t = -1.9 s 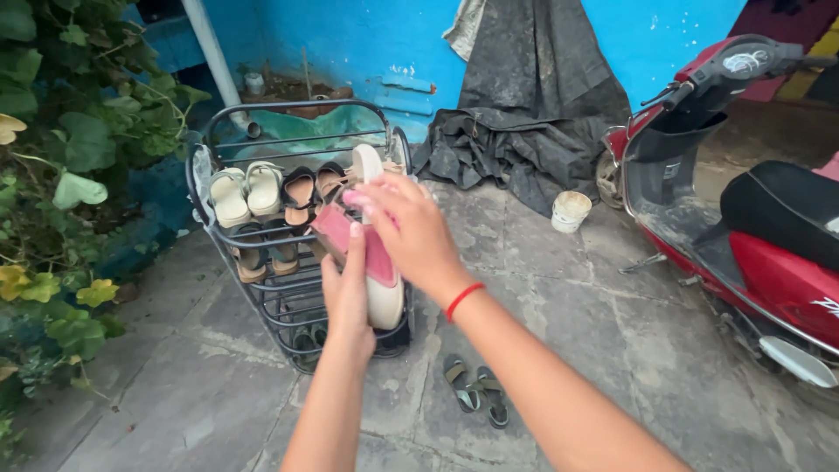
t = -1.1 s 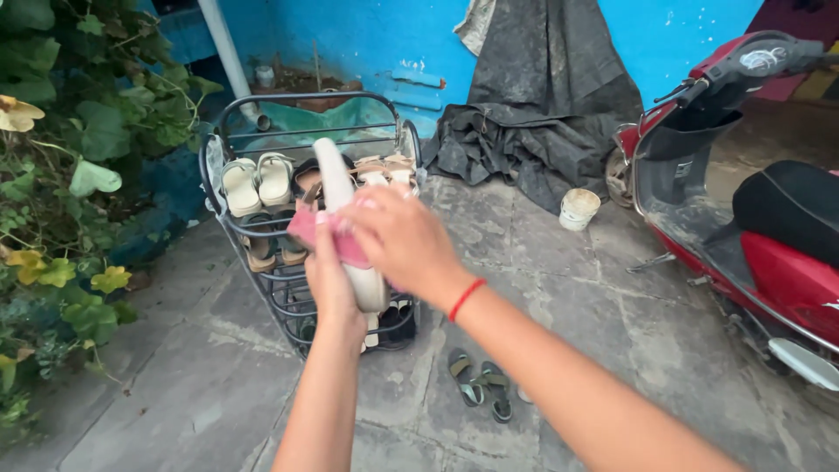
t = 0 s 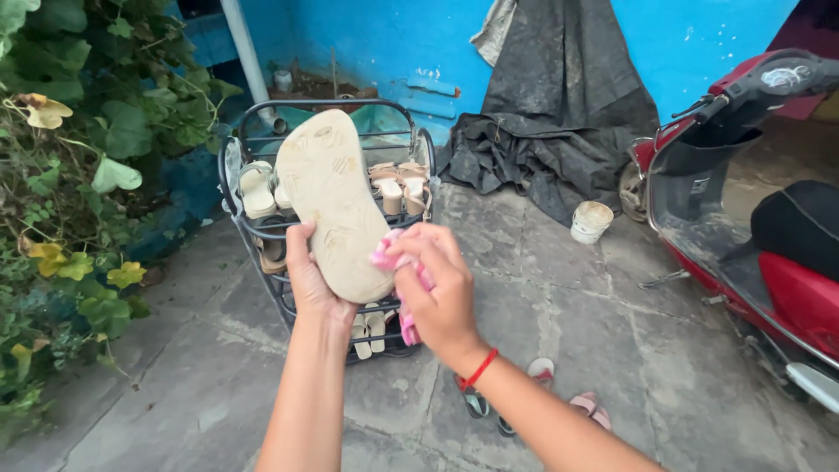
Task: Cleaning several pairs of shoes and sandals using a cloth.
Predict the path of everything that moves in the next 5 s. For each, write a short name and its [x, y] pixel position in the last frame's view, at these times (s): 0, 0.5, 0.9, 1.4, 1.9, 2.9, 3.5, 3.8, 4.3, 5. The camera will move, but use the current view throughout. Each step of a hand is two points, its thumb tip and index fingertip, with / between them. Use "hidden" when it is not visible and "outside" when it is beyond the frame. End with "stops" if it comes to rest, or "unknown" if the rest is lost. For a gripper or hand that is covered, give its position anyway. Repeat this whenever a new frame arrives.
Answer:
beige flip-flop with red strap: [333, 205] [367, 215] [398, 250] [373, 218] [367, 234] [362, 259] [397, 261] [346, 232] [344, 230] [344, 252]
pink striped cloth: [404, 273] [418, 203] [413, 127] [364, 219] [437, 167] [377, 227] [378, 227] [356, 270] [342, 229] [360, 265]
left hand: [307, 221]/[339, 201] [356, 244]/[375, 229] [376, 283]/[390, 254] [374, 259]/[348, 209] [366, 241]/[355, 220] [351, 220]/[368, 214] [358, 205]/[389, 199] [297, 206]/[335, 200] [311, 208]/[334, 197] [297, 244]/[315, 217]
right hand: [407, 264]/[391, 251] [420, 177]/[408, 165] [434, 120]/[412, 116] [376, 242]/[363, 241] [424, 162]/[430, 128] [369, 189]/[353, 176] [373, 197]/[355, 186] [363, 268]/[346, 250] [345, 238]/[335, 218] [378, 271]/[361, 259]

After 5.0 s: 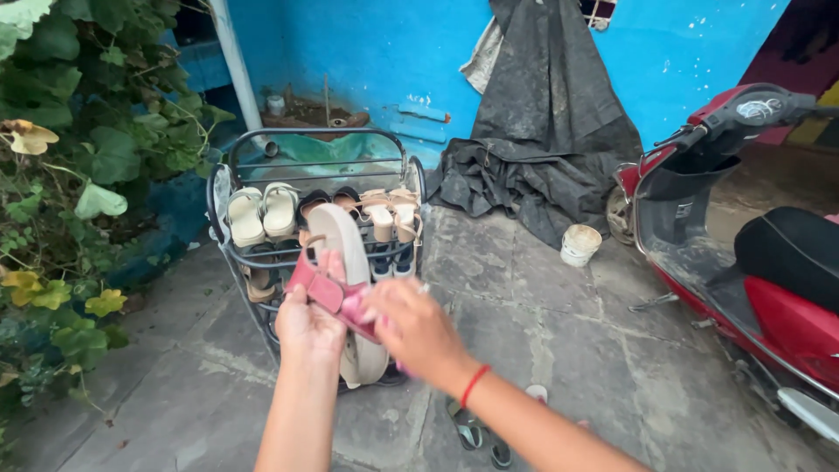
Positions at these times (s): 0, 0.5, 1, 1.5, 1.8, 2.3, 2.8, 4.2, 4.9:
beige flip-flop with red strap: [341, 291] [341, 290] [373, 304] [390, 295] [341, 280] [365, 287] [373, 284] [353, 304] [301, 335]
pink striped cloth: [361, 312] [362, 332] [404, 264] [410, 271] [380, 291] [352, 290] [446, 275] [342, 283] [353, 365]
left hand: [292, 283]/[312, 254] [296, 281]/[314, 256] [382, 299]/[389, 275] [401, 311]/[404, 299] [395, 322]/[400, 314] [414, 326]/[417, 306] [380, 298]/[384, 279] [292, 267]/[334, 255] [244, 293]/[298, 289]
right hand: [380, 318]/[362, 305] [381, 339]/[366, 331] [403, 247]/[387, 231] [412, 254]/[395, 242] [386, 281]/[362, 283] [367, 276]/[347, 271] [451, 254]/[436, 237] [349, 275]/[329, 264] [317, 361]/[324, 324]

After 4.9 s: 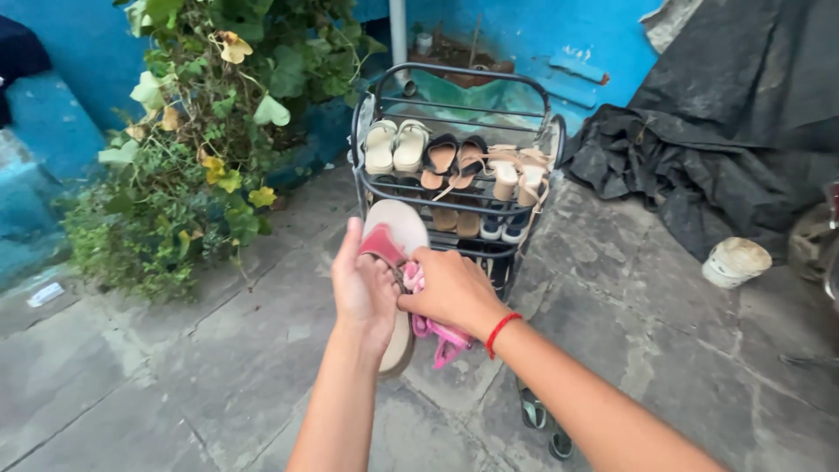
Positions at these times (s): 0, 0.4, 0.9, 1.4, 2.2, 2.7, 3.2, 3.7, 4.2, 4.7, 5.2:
beige flip-flop with red strap: [392, 275] [437, 273] [500, 288] [477, 359] [488, 402] [479, 409] stops
beige flip-flop with red strap: [606, 415] [606, 415] [606, 415] [606, 415] [606, 415] [606, 415] [628, 414] [606, 365] [589, 319] [604, 262] [543, 229]
pink striped cloth: [433, 319] [489, 296] [549, 297] [513, 370] [516, 422] [588, 418] [638, 442] [608, 389] [577, 351] [553, 297] [561, 220]
left hand: [351, 221]/[398, 231] [389, 244]/[393, 254] [422, 314]/[396, 310] [419, 372]/[401, 361] [448, 454]/[439, 439] [510, 409]/[505, 394] [549, 405]/[546, 391] [537, 404]/[531, 391] [522, 351]/[504, 346] [496, 287]/[481, 311] [416, 217]/[454, 211]
right hand: [401, 303]/[415, 270] [456, 271]/[466, 254] [521, 281]/[517, 263] [494, 359]/[487, 342] [506, 406]/[497, 390] [581, 403]/[582, 387] [633, 426]/[629, 421] [608, 386]/[599, 376] [572, 340]/[560, 325] [545, 286]/[522, 273] [550, 211]/[534, 173]

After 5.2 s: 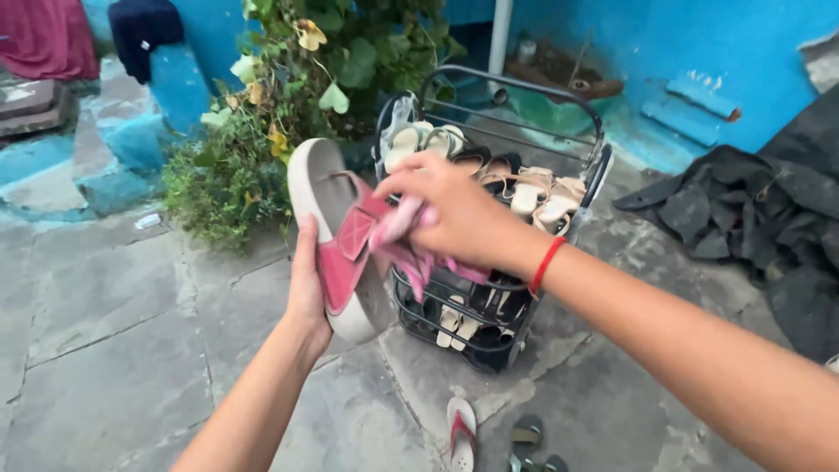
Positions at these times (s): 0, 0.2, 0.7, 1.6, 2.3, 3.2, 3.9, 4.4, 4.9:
beige flip-flop with red strap: [338, 240] [309, 252] [214, 263] [208, 314] [226, 291] [247, 288] [253, 285] [218, 302] [304, 325]
pink striped cloth: [409, 243] [363, 197] [249, 289] [218, 346] [277, 325] [305, 303] [368, 361] [348, 300] [269, 255]
left hand: [308, 215]/[370, 220] [286, 218]/[341, 208] [212, 247]/[270, 239] [196, 316]/[256, 274] [200, 291]/[266, 256] [228, 278]/[303, 249] [234, 275]/[303, 244] [236, 268]/[249, 244] [333, 276]/[327, 241]
right hand: [408, 233]/[382, 196] [355, 161]/[353, 147] [271, 307]/[262, 281] [249, 362]/[234, 330] [310, 333]/[294, 305] [317, 306]/[311, 300] [327, 285]/[327, 286] [357, 269]/[340, 271] [281, 232]/[253, 215]

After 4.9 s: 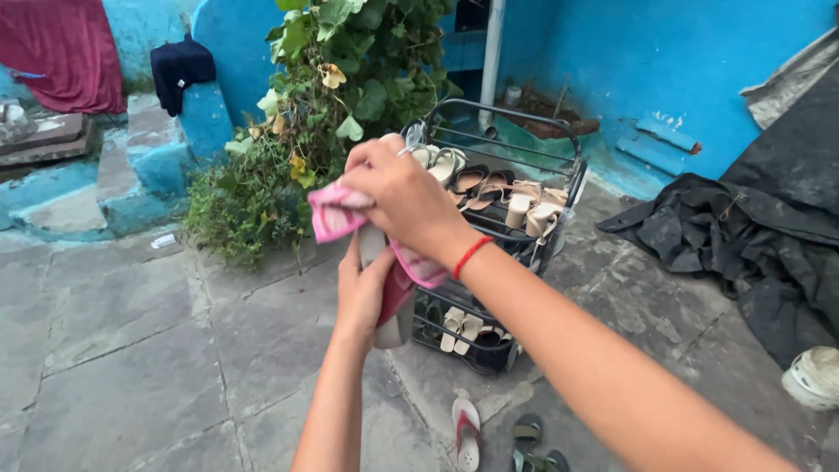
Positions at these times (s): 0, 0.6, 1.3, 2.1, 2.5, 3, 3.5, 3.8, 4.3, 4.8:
beige flip-flop with red strap: [385, 269] [378, 277] [405, 245] [455, 217] [458, 228] [507, 231] [506, 244] [537, 249] [529, 250] [531, 259]
pink striped cloth: [354, 220] [348, 231] [481, 259] [523, 228] [581, 223] [569, 304] [575, 297] [598, 224] [589, 223] [550, 259]
left hand: [389, 248]/[380, 224] [377, 255]/[365, 245] [393, 243]/[386, 230] [423, 213]/[443, 199] [432, 222]/[441, 209] [497, 230]/[491, 228] [485, 225]/[483, 229] [524, 229]/[514, 229] [514, 226]/[507, 233] [510, 231]/[514, 227]
right hand: [364, 204]/[346, 189] [359, 210]/[338, 201] [455, 233]/[448, 231] [517, 221]/[508, 210] [583, 213]/[577, 192] [564, 228]/[560, 231] [560, 277]/[547, 271] [596, 218]/[602, 200] [595, 212]/[596, 195] [561, 230]/[575, 222]

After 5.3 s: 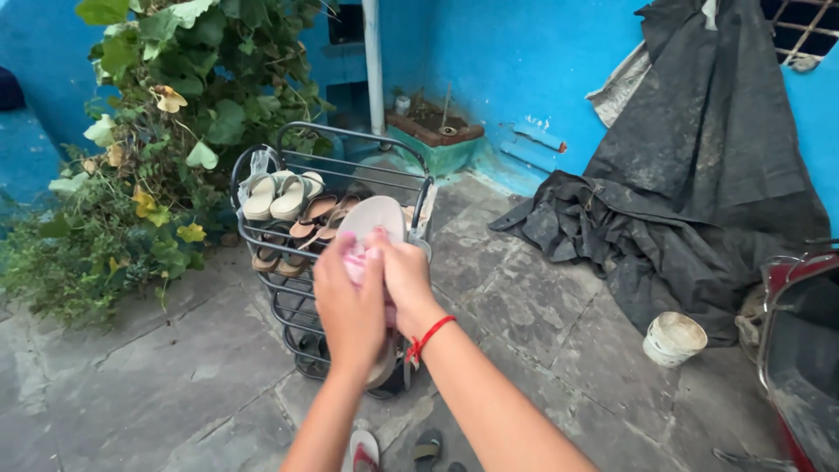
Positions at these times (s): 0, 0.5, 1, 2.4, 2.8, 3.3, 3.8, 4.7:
beige flip-flop with red strap: [378, 269] [361, 252] [375, 242] [377, 250] [386, 252] [368, 259] [403, 234] [338, 294]
pink striped cloth: [361, 266] [343, 251] [364, 248] [336, 207] [350, 192] [330, 231] [357, 279] [365, 305]
left hand: [360, 251]/[339, 237] [328, 246]/[325, 230] [352, 251]/[349, 217] [328, 220]/[330, 194] [348, 204]/[350, 172] [366, 225]/[377, 212] [348, 241]/[336, 231] [335, 263]/[358, 260]
right hand: [375, 232]/[363, 248] [355, 263]/[346, 256] [371, 253]/[362, 243] [377, 247]/[366, 248] [378, 256]/[371, 251] [373, 259]/[370, 248] [410, 232]/[419, 219] [344, 296]/[343, 251]

